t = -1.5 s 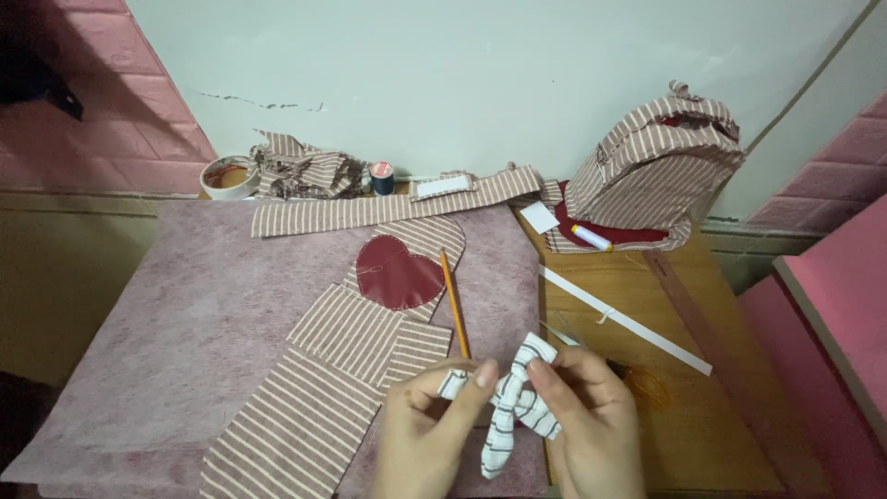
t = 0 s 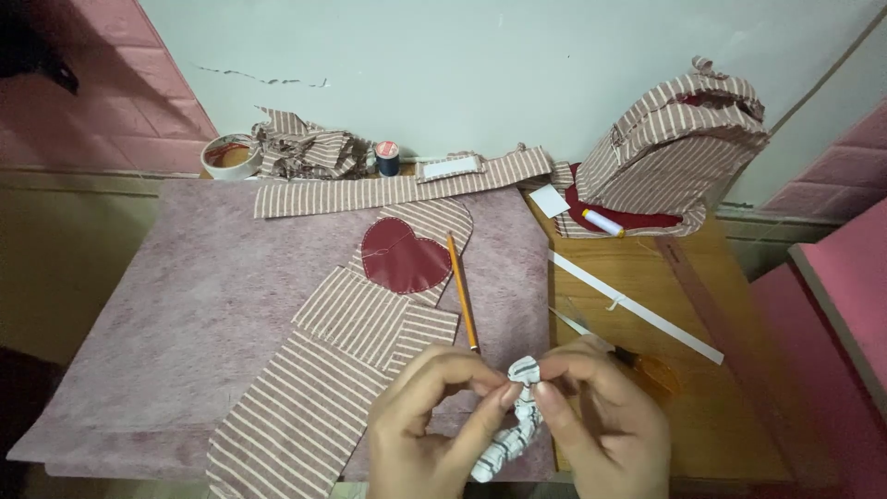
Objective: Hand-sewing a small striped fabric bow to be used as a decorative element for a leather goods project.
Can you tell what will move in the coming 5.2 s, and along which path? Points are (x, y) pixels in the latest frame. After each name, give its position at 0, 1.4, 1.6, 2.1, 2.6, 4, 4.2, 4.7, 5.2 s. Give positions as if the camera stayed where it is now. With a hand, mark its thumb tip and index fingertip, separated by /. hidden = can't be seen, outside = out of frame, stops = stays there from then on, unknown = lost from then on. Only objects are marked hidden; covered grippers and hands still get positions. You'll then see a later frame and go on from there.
white striped fabric bow: (518, 413) (512, 422) (517, 423) (516, 419) (507, 398) (496, 409) (500, 411) (504, 404) (505, 405)
left hand: (518, 388)/(507, 385) (514, 401)/(490, 393) (505, 393)/(493, 378) (521, 424)/(511, 390) (516, 396)/(514, 381) (493, 381)/(489, 403) (457, 350)/(494, 386) (519, 417)/(505, 409) (517, 418)/(503, 424)
right hand: (542, 386)/(536, 380) (526, 403)/(543, 380) (529, 398)/(533, 364) (528, 378)/(518, 370) (535, 394)/(542, 341) (513, 434)/(519, 406) (519, 435)/(522, 415) (523, 437)/(528, 418) (526, 446)/(527, 427)

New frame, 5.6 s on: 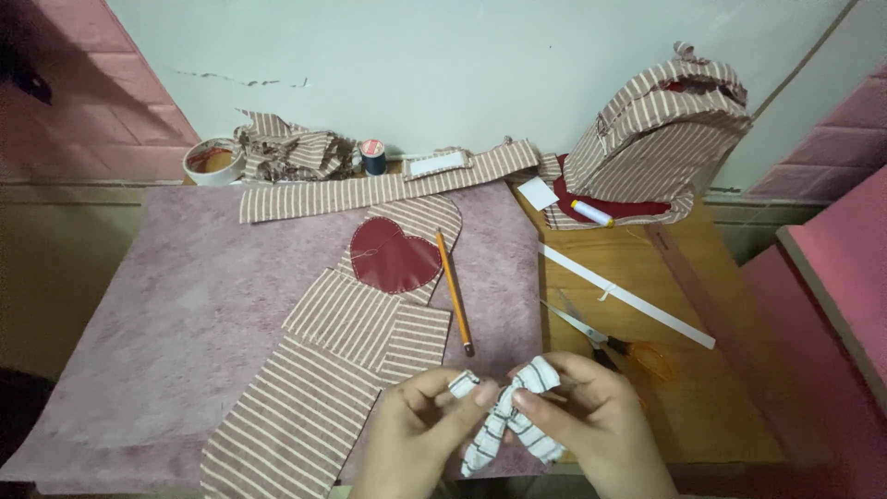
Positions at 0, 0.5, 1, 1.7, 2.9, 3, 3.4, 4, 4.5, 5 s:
white striped fabric bow: (504, 405) (502, 401) (500, 395) (511, 406) (495, 395) (501, 395) (504, 375) (506, 369) (503, 376) (496, 362)
left hand: (497, 397)/(486, 407) (482, 372)/(479, 402) (505, 410)/(485, 385) (498, 436)/(453, 401) (516, 396)/(504, 390) (516, 394)/(508, 390) (506, 381)/(508, 384) (498, 393)/(498, 386) (499, 403)/(496, 416) (490, 375)/(488, 373)
right hand: (516, 401)/(512, 382) (522, 381)/(504, 359) (505, 394)/(492, 375) (498, 406)/(500, 402) (530, 384)/(526, 371) (538, 378)/(538, 368) (545, 363)/(525, 352) (520, 379)/(508, 349) (508, 375)/(502, 384) (505, 391)/(506, 361)

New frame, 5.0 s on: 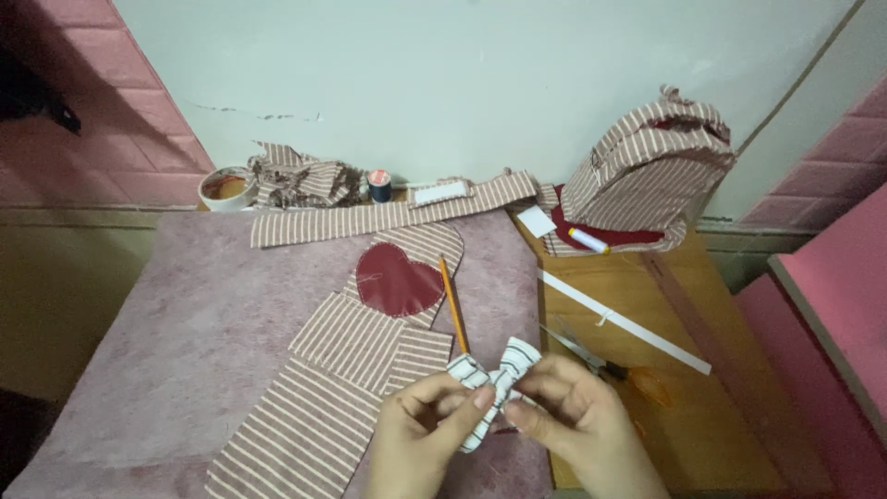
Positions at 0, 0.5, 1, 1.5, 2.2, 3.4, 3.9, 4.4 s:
white striped fabric bow: (496, 384) (500, 379) (496, 378) (501, 394) (477, 334) (452, 255) (470, 255) (527, 244)
left hand: (491, 397)/(489, 394) (493, 393)/(483, 388) (468, 355)/(472, 365) (474, 378)/(484, 373) (465, 324)/(462, 335) (461, 287)/(454, 266) (449, 265)/(457, 260) (423, 249)/(443, 255)
right hand: (505, 413)/(506, 383) (511, 392)/(503, 381) (519, 359)/(511, 382) (527, 375)/(516, 389) (489, 342)/(485, 334) (477, 276)/(472, 272) (493, 271)/(489, 260) (551, 261)/(552, 258)

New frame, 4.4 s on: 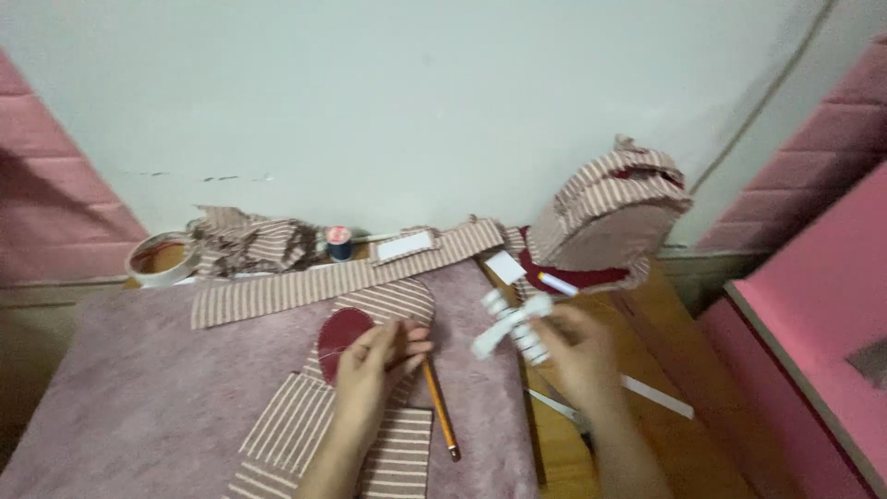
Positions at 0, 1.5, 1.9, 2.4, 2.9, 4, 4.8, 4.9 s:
white striped fabric bow: (513, 323) (628, 376) (628, 376) (628, 376) (611, 331) (429, 329) (433, 336) (431, 338)
small brown striped fabric square: (398, 449) (398, 449) (398, 449) (408, 469) (404, 339) (444, 340) (436, 343) (434, 345)
left hand: (397, 322)/(418, 324) (243, 333)/(259, 327) outside (402, 451)/(385, 403) (400, 331)/(404, 335) (419, 336)/(435, 335) (436, 352)/(428, 328) (436, 347)/(428, 326)
right hand: (533, 322)/(533, 316) (609, 463)/(612, 460) (572, 440)/(571, 440) (466, 429)/(469, 413) (611, 318)/(610, 317) (450, 343)/(453, 331) (446, 348)/(462, 329) (443, 351)/(455, 336)

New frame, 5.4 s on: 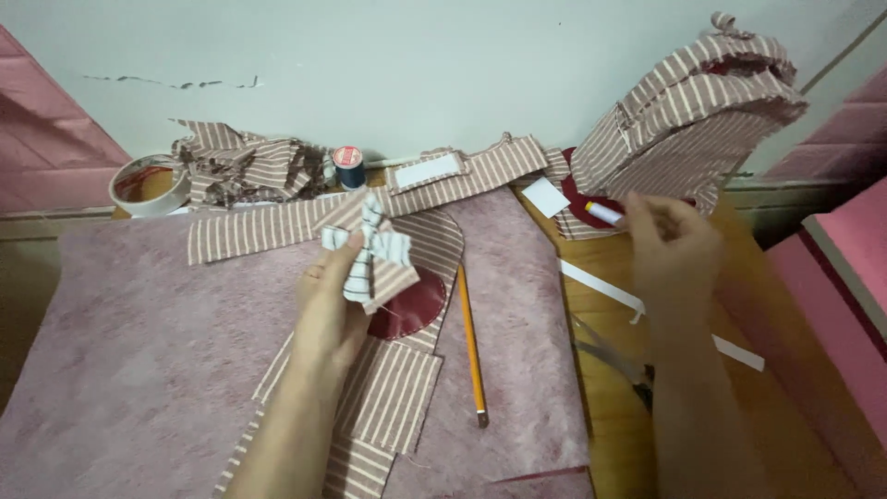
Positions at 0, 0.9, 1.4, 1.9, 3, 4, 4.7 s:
white striped fabric bow: (367, 247) (224, 272) (232, 259) (353, 294) (331, 305) stops
small brown striped fabric square: (369, 251) (221, 251) (268, 253) (374, 297) (370, 307) stops
sewing needle with white thread: (361, 275) (384, 250) (419, 220) (594, 240) (474, 286) (486, 300) (419, 261)
left hand: (368, 230)/(368, 231) (227, 252)/(239, 220) (274, 223)/(294, 223) (397, 277)/(369, 242) (454, 310)/(463, 311) (470, 328)/(478, 325) (394, 255)/(398, 248)
right hand: (623, 200)/(623, 204) (399, 265)/(393, 253) (427, 243)/(425, 231) (635, 257)/(618, 248) (537, 205)/(533, 208) (596, 196)/(585, 197) (486, 262)/(477, 260)

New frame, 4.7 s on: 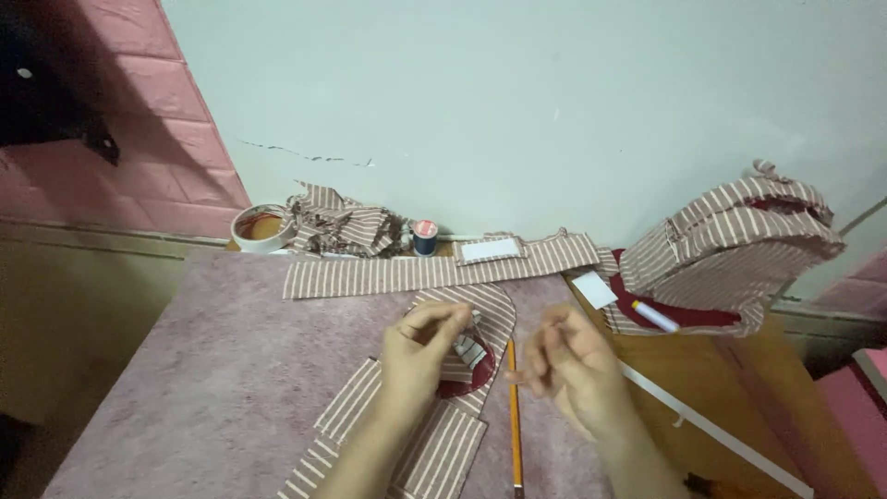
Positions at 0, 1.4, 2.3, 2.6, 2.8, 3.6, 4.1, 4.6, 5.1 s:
white striped fabric bow: (468, 344) (468, 344) (468, 344) (468, 344) (468, 344) (463, 342) (450, 336) (455, 324) (496, 333)
small brown striped fabric square: (456, 360) (456, 360) (456, 360) (456, 360) (456, 360) (455, 358) (451, 357) (455, 338) (492, 344)
sewing needle with white thread: (485, 324) (522, 357) (515, 346) (510, 340) (511, 344) hidden hidden hidden hidden
left hand: (465, 316)/(468, 310) (503, 369)/(492, 363) (494, 349)/(477, 348) (493, 349)/(475, 336) (498, 351)/(484, 338) (431, 313)/(412, 322) (438, 314)/(434, 323) (465, 328)/(457, 311) (493, 341)/(491, 330)
right hand: (546, 335)/(537, 332) (599, 298)/(598, 303) (577, 306)/(582, 308) (616, 294)/(611, 297) (632, 293)/(625, 295) (494, 350)/(495, 333) (460, 347)/(473, 348) (474, 343)/(474, 334) (501, 350)/(518, 350)

